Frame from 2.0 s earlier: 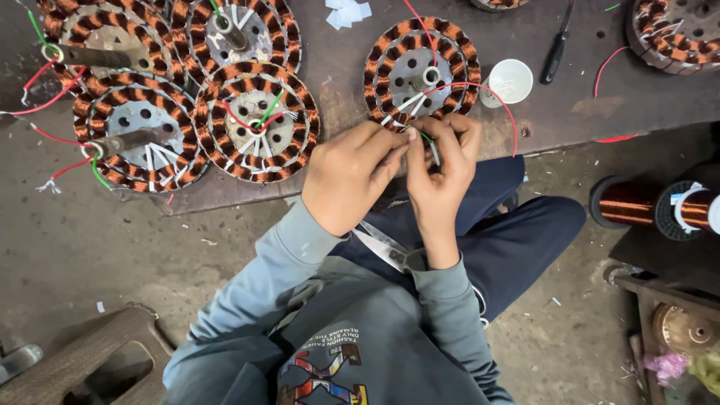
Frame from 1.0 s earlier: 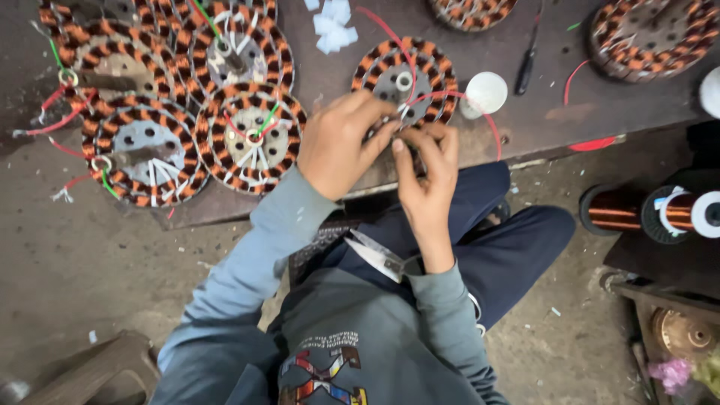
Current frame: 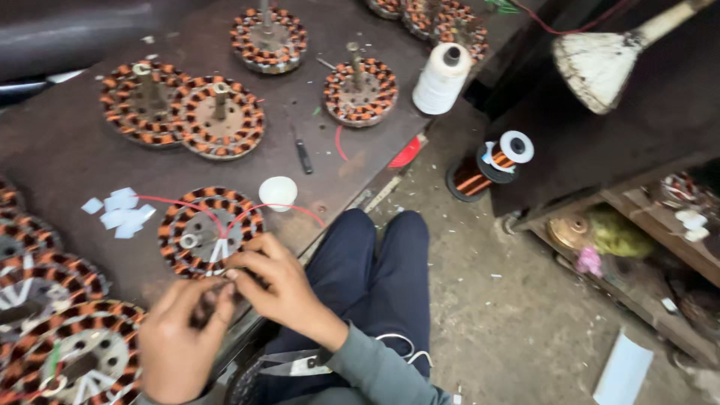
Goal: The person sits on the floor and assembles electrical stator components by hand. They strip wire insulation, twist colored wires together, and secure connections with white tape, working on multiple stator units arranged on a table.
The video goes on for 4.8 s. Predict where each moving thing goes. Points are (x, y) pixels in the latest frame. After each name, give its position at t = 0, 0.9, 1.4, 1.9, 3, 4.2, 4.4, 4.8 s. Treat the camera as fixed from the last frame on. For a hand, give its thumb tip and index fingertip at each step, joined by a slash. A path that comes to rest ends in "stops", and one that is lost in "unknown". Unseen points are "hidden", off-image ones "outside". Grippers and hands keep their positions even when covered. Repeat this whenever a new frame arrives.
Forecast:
green lead wire: hidden hidden (239, 296) (241, 296) (241, 295) (256, 311) (255, 309) (257, 288)
large metal scissors: (306, 363) (306, 363) (306, 363) (306, 363) (306, 363) (316, 393) (335, 385) (348, 379)
left hand: (230, 293)/(220, 282) (222, 308)/(211, 299) (225, 324)/(213, 317) (225, 321)/(213, 317) (218, 320)/(200, 309) (219, 309)/(207, 304) (216, 306)/(201, 299) (203, 307)/(203, 306)
right hand: (234, 276)/(229, 263) (222, 286)/(221, 276) (232, 300)/(231, 293) (234, 300)/(233, 294) (233, 303)/(232, 297) (351, 386)/(349, 363) outside/(370, 384) (402, 397)/(390, 379)

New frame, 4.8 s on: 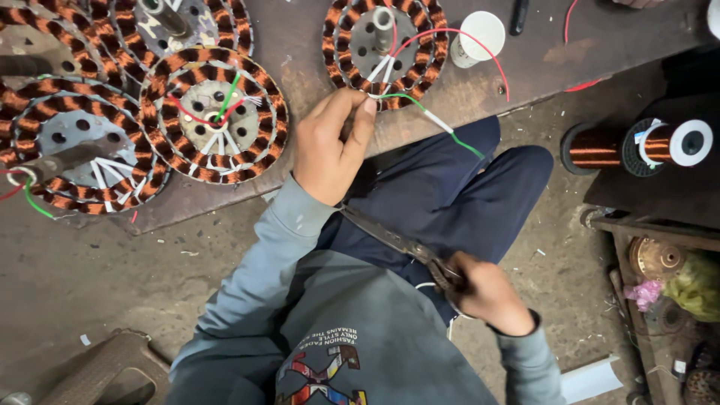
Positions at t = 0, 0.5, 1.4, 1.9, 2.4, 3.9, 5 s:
green lead wire: (436, 120) (425, 126) (424, 122) (425, 123) (420, 125) (400, 108) (402, 114)
large metal scissors: (414, 249) (416, 240) (413, 210) (413, 206) (407, 211) (402, 264) (402, 264)
left hand: (371, 103)/(366, 103) (367, 108)/(361, 95) (363, 106)/(358, 92) (364, 107)/(357, 98) (364, 107)/(359, 89) (381, 92)/(372, 90) (384, 96)/(385, 82)
right hand: (454, 291)/(453, 273) (421, 316)/(411, 268) (399, 260)/(425, 250) (393, 249)/(428, 243) (383, 250)/(425, 249) (400, 117)/(414, 100) (411, 136)/(417, 117)

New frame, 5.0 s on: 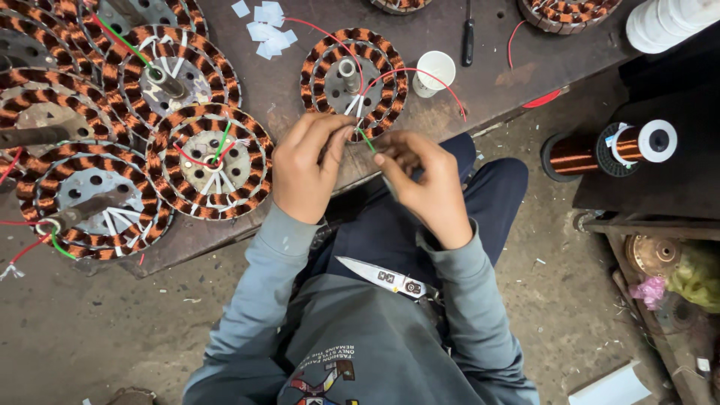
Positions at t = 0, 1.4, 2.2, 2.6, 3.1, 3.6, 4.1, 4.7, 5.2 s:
copper-wound stator with red leads: (353, 83) (345, 79) (363, 66) (367, 79) (366, 81) (350, 85) stops
green lead wire: (368, 142) (379, 130) (488, 131) (492, 120) (483, 143) (402, 147) (409, 141) (399, 152) (403, 142)
white insulating sleeve: hidden hidden hidden (482, 120) (476, 145) (422, 157) (434, 154) (428, 164) (431, 157)
left hand: (349, 129)/(347, 118) (347, 132)/(337, 115) (361, 116)/(369, 98) (369, 132)/(368, 121) (377, 140)/(380, 120) (353, 127)/(349, 106) (344, 136)/(358, 120) (349, 138)/(362, 118) (349, 130)/(351, 107)
right hand: (380, 160)/(383, 143) (382, 135)/(389, 133) (388, 107)/(400, 91) (385, 119)/(395, 97) (390, 123)/(398, 98) (430, 169)/(449, 154) (446, 166)/(442, 164) (453, 171)/(457, 173) (456, 164)/(463, 184)

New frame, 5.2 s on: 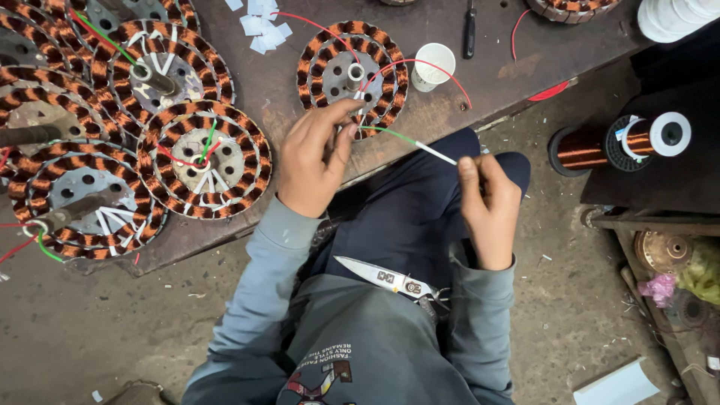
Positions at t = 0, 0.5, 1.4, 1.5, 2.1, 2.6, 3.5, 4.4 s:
green lead wire: (407, 138) (404, 124) (392, 133) (390, 134) (408, 133) (410, 135) (425, 143) (424, 137)
white insulating sleeve: (436, 153) (416, 137) (421, 138) (417, 140) (390, 134) (398, 134) (386, 134) (395, 131)
left hand: (352, 126)/(354, 103) (357, 140)/(365, 110) (367, 139)/(371, 126) (371, 139)/(372, 127) (370, 138)/(368, 126) (371, 142)/(363, 119) (367, 140)/(368, 123) (372, 146)/(366, 111)
right hand: (462, 161)/(470, 181) (448, 173)/(441, 153) (431, 147)/(436, 135) (425, 148)/(427, 134) (408, 143)/(406, 125) (397, 144)/(408, 129) (402, 131)/(415, 144) (406, 138)/(416, 135)

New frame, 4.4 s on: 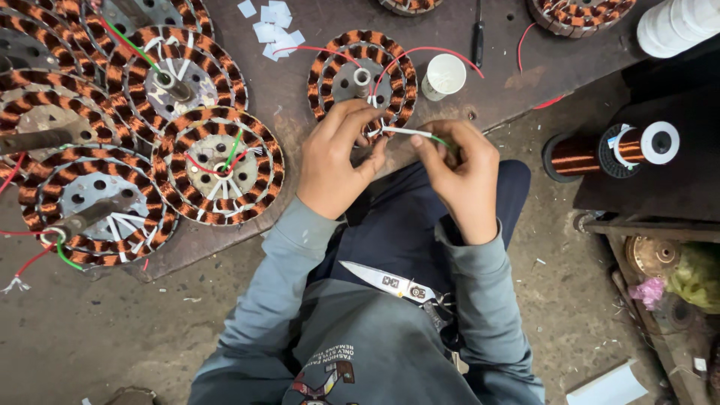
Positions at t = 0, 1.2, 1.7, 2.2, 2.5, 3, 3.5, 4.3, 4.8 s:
copper-wound stator with red leads: (362, 84) (364, 90) (363, 90) (364, 80) (359, 80) (355, 74) (378, 69) (404, 78) (401, 69)
green lead wire: (436, 138) (385, 186) (408, 178) (407, 175) (408, 171) (400, 163) (415, 165) (425, 155) (425, 144)
white insulating sleeve: (407, 132) (373, 154) (383, 154) (386, 147) (388, 148) (383, 140) (394, 142) (409, 131) (412, 127)
left hand: (384, 146)/(381, 111) (373, 159)/(376, 119) (374, 159)/(374, 119) (373, 150)/(375, 110) (371, 149)/(373, 108) (371, 141)/(369, 97) (385, 141)/(386, 96) (392, 118)/(404, 93) (396, 118)/(408, 94)
right hand: (418, 139)/(428, 137) (397, 178)/(398, 170) (405, 165)/(412, 154) (393, 157)/(401, 149) (393, 158)/(403, 152) (385, 151)/(394, 145) (397, 144)/(409, 134) (416, 140)/(430, 128) (416, 137)/(430, 118)

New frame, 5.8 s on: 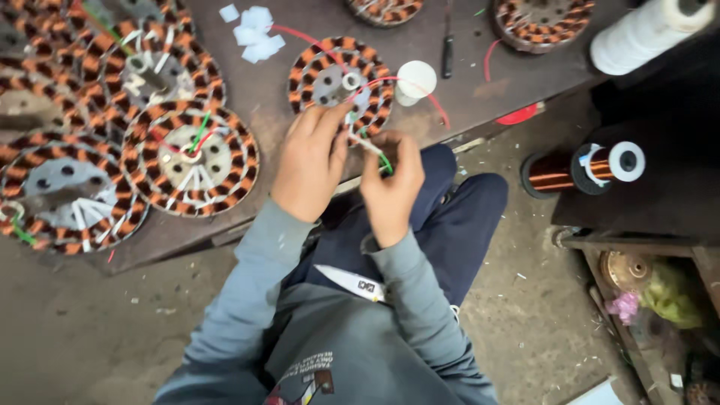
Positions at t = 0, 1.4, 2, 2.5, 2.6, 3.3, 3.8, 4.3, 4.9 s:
copper-wound stator with red leads: (341, 88) (352, 73) (347, 79) (348, 92) (349, 89) stops
green lead wire: (386, 163) (351, 133) (370, 105) (383, 115) (385, 111) (388, 106) stops
white insulating sleeve: (366, 144) (345, 124) (357, 142) hidden hidden hidden hidden hidden hidden
left hand: (341, 137)/(347, 104) (337, 107)/(326, 100) (349, 160)/(356, 132) (334, 151)/(326, 141) (333, 150)/(325, 140) (338, 148)/(336, 137) (341, 148)/(337, 135) (344, 146)/(341, 131) (342, 144)/(335, 134)
right hand: (373, 149)/(379, 139) (355, 121)/(353, 100) (381, 117)/(380, 111) (410, 108)/(410, 110) (415, 104)/(414, 107) (414, 103)/(414, 104) stops

